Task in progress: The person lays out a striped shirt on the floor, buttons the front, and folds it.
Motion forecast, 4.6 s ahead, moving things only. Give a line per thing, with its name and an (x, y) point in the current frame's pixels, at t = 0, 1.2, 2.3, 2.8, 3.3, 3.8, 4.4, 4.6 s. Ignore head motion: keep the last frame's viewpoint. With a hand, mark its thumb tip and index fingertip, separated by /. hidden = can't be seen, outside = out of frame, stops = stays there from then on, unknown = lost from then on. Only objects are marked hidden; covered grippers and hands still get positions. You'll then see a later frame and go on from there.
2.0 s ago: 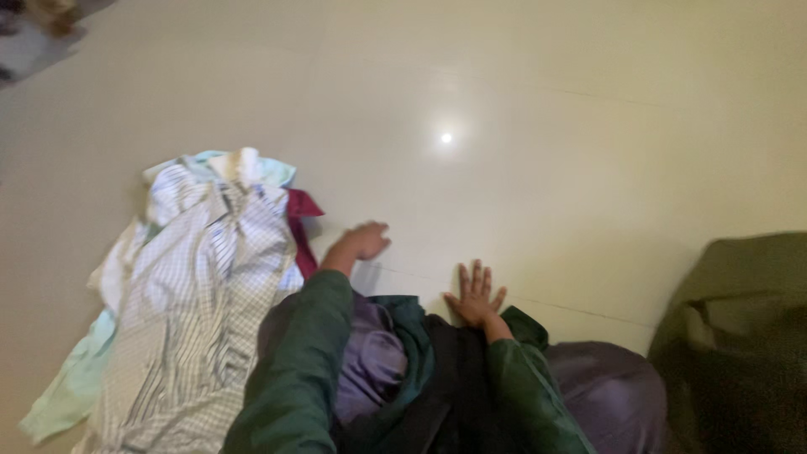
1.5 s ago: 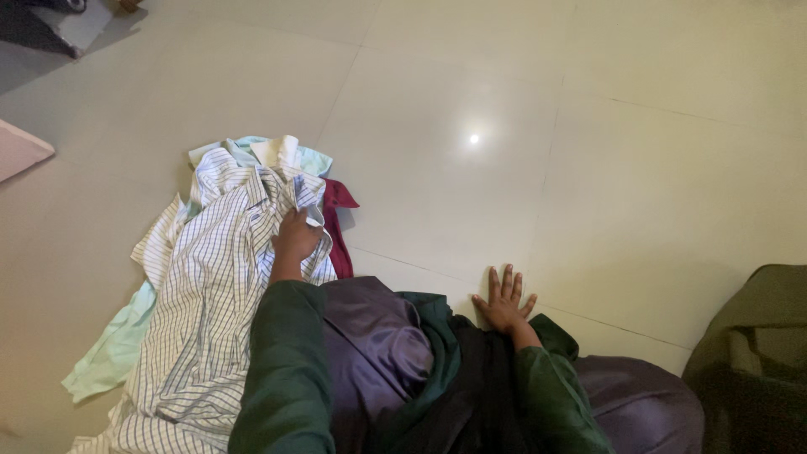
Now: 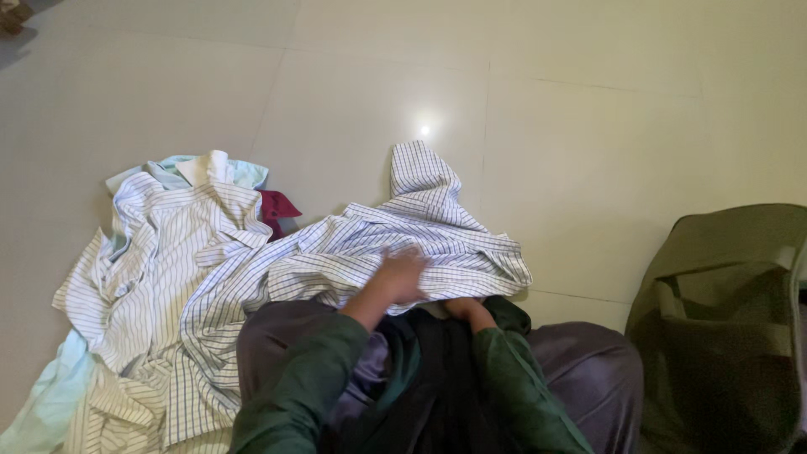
white short-sleeved shirt with dark checked stripes: (359, 259) (435, 245) (453, 245) (451, 238) (521, 135) (446, 221) (456, 219) (456, 224)
left hand: (427, 300)/(431, 256) (502, 293)/(515, 273) (426, 232)/(427, 229) (419, 222)/(418, 216) (467, 9)/outside (450, 304)/(448, 289) (429, 232)/(432, 229) (429, 232)/(430, 226)
right hand: (430, 292)/(431, 274) (540, 251)/(564, 252) (538, 235)/(537, 224) (539, 232)/(545, 230) (685, 54)/(705, 45) (461, 302)/(461, 293) (513, 270)/(508, 262) (537, 269)/(538, 263)

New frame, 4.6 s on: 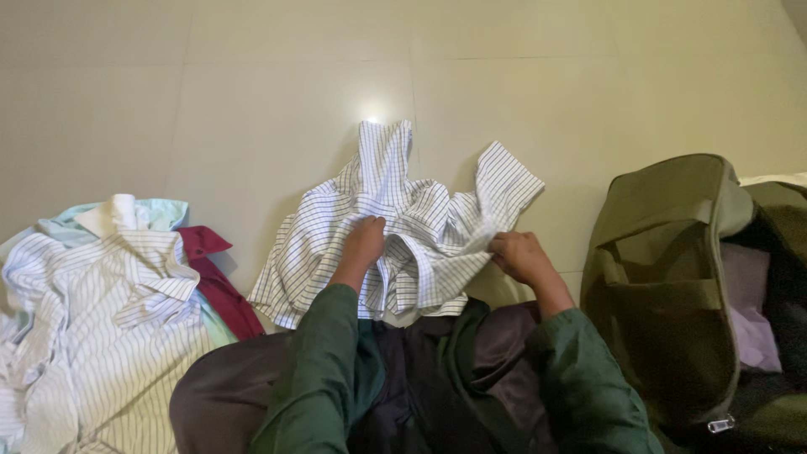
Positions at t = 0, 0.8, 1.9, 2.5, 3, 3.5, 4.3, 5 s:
white short-sleeved shirt with dark checked stripes: (397, 233) (401, 233) (426, 140) (484, 260) (434, 372) (400, 158) (409, 132) (404, 171)
left hand: (380, 236)/(381, 229) (396, 227)/(399, 226) unknown
right hand: (492, 257)/(492, 251) (499, 264)/(498, 259) outside unknown

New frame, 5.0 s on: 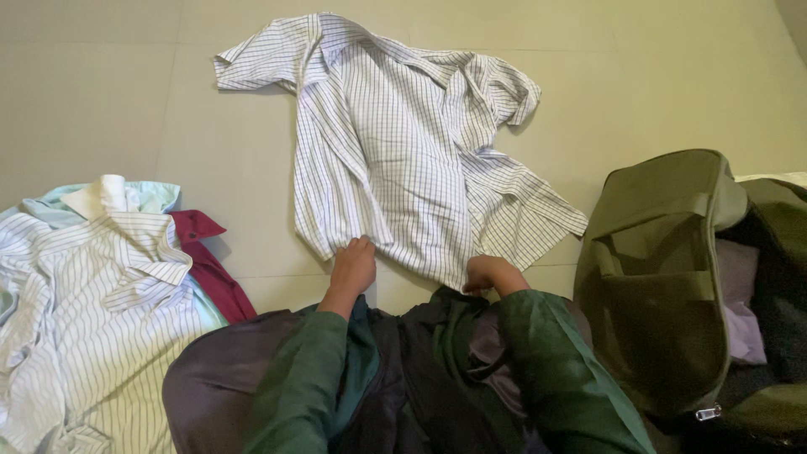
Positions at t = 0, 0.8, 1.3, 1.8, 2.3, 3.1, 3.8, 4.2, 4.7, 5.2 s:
white short-sleeved shirt with dark checked stripes: (403, 158) (397, 187) (388, 179) (391, 186) (393, 184) (402, 187) stops
left hand: (367, 263)/(370, 256) (356, 267)/(348, 266) (288, 262)/(278, 256) (344, 266)/(324, 261) (283, 242)/(291, 247) (309, 236)/(307, 240) (267, 268)/(249, 265) (348, 254)/(342, 230) (385, 278)/(381, 254) (387, 286)/(386, 284)
right hand: (470, 291)/(477, 287) (516, 225)/(524, 211) (421, 299)/(414, 267) (421, 320)/(422, 306) (417, 323)/(419, 309) (496, 223)/(497, 218) (529, 263)/(543, 255) (469, 239)/(476, 218) (428, 267)/(430, 261) (428, 281)/(448, 278)

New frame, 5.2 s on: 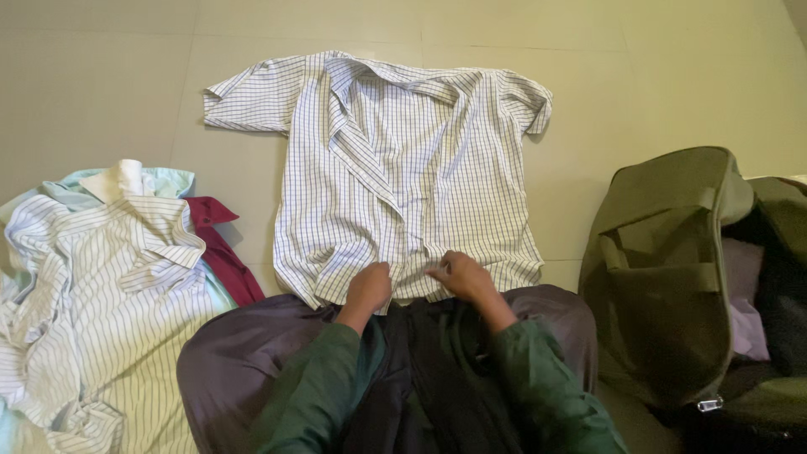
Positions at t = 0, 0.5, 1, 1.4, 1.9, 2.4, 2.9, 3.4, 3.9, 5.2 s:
white short-sleeved shirt with dark checked stripes: (406, 179) (407, 175) (405, 173) (404, 173) (402, 172) (403, 188) (400, 193) (406, 228) (406, 227) (396, 245)
left hand: (385, 277)/(385, 274) (394, 287)/(383, 281) (388, 297)/(387, 289) (385, 291)/(383, 285) (389, 281)/(387, 274) (405, 272)/(398, 272) (376, 258)/(384, 245) (403, 313)/(397, 311) (376, 255)/(383, 240) (334, 195)/(330, 191)
right hand: (426, 272)/(447, 270) (458, 280)/(461, 281) (433, 284)/(437, 283) (420, 285)/(436, 276) (431, 278)/(437, 278) (415, 270)/(420, 264) (422, 255)/(425, 237) (422, 298)/(429, 295) (431, 249)/(436, 235) (458, 192)/(458, 182)

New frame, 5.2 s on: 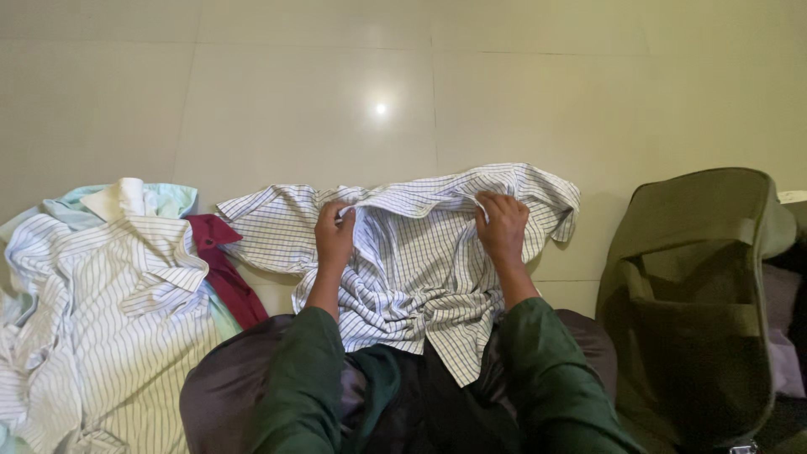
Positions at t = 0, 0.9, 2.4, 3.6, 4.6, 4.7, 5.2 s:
white short-sleeved shirt with dark checked stripes: (414, 262) (416, 264) (415, 217) (415, 201) (426, 205) stops
left hand: (352, 212)/(349, 207) (329, 203)/(325, 220) (381, 247)/(372, 221) (389, 285)/(383, 245) (424, 292)/(429, 278) (425, 292)/(428, 283) (430, 289)/(426, 287)
right hand: (477, 209)/(477, 199) (487, 214)/(495, 207) (450, 239)/(451, 217) (470, 267)/(472, 237) (435, 296)/(443, 287) (430, 303)/(444, 285) (443, 288)/(448, 287)

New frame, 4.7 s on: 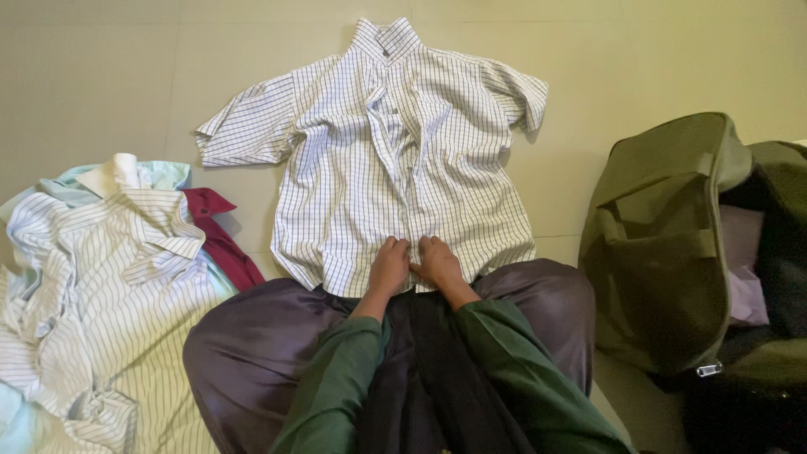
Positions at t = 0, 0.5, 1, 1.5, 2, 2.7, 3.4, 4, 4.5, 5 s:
left hand: (404, 255)/(408, 246) (410, 251)/(405, 249) (397, 255)/(394, 255) (410, 257)/(408, 252) (408, 254)/(405, 250) stops
right hand: (411, 266)/(424, 248) (423, 252)/(428, 250) (430, 258)/(429, 256) (420, 260)/(419, 258) (415, 258)/(416, 259) (415, 258)/(413, 262) (407, 264)/(414, 260) (409, 261)/(414, 256) (407, 262)/(410, 259) (418, 256)/(415, 259)

